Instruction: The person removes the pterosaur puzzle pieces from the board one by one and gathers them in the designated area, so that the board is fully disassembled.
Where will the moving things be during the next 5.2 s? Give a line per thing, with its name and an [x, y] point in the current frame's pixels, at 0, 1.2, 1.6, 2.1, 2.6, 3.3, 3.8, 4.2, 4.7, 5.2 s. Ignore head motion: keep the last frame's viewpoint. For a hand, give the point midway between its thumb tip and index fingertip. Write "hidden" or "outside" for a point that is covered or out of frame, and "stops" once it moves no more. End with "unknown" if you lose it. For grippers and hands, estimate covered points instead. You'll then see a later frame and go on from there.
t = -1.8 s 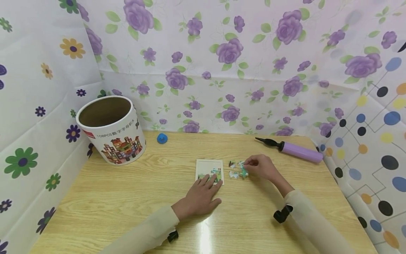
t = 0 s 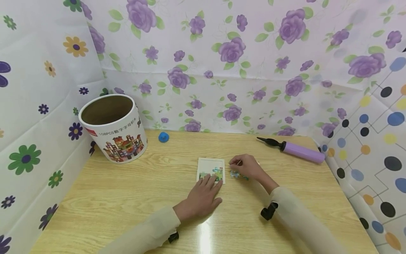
pale blue and green jigsaw piece: [218, 170] [218, 170] [218, 170] [217, 169] [218, 170] [235, 170] [251, 171] [258, 173] stops
right hand: [226, 164] [213, 166] [213, 167] [213, 166] [214, 164] [234, 164] [248, 166] [253, 169] stops

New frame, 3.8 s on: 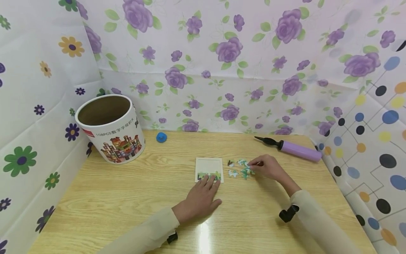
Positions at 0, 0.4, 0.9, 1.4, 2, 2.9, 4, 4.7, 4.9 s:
pale blue and green jigsaw piece: [249, 170] [256, 173] stops
green jigsaw piece with dark corner: [200, 176] [200, 176] [200, 176] [200, 176] [200, 176] [200, 176] [201, 175] [209, 172] [215, 172]
right hand: [246, 165] [251, 168] [251, 169] [249, 167] [232, 164] [204, 166] [199, 170] [207, 164] [213, 164]

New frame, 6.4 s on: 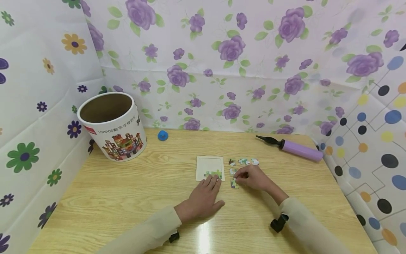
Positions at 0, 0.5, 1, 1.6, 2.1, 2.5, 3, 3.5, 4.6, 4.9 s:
yellow-green jigsaw piece: [210, 174] [210, 174] [210, 174] [210, 174] [210, 174] [209, 176] [209, 175] [218, 171] [247, 180] [247, 183]
right hand: [231, 178] [231, 176] [225, 171] [213, 166] [206, 169] [205, 172] [206, 170] [216, 166] [244, 176] [243, 179]

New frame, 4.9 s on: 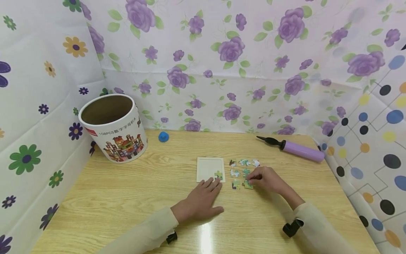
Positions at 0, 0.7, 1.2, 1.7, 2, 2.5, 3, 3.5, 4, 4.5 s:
leafy green corner jigsaw piece: [219, 175] [219, 175] [219, 175] [219, 175] [219, 175] [220, 174] [233, 175] [251, 176] [260, 183] [261, 186]
right hand: [244, 179] [241, 178] [227, 171] [217, 169] [215, 171] [217, 168] [229, 168] [248, 169] [256, 175] [256, 179]

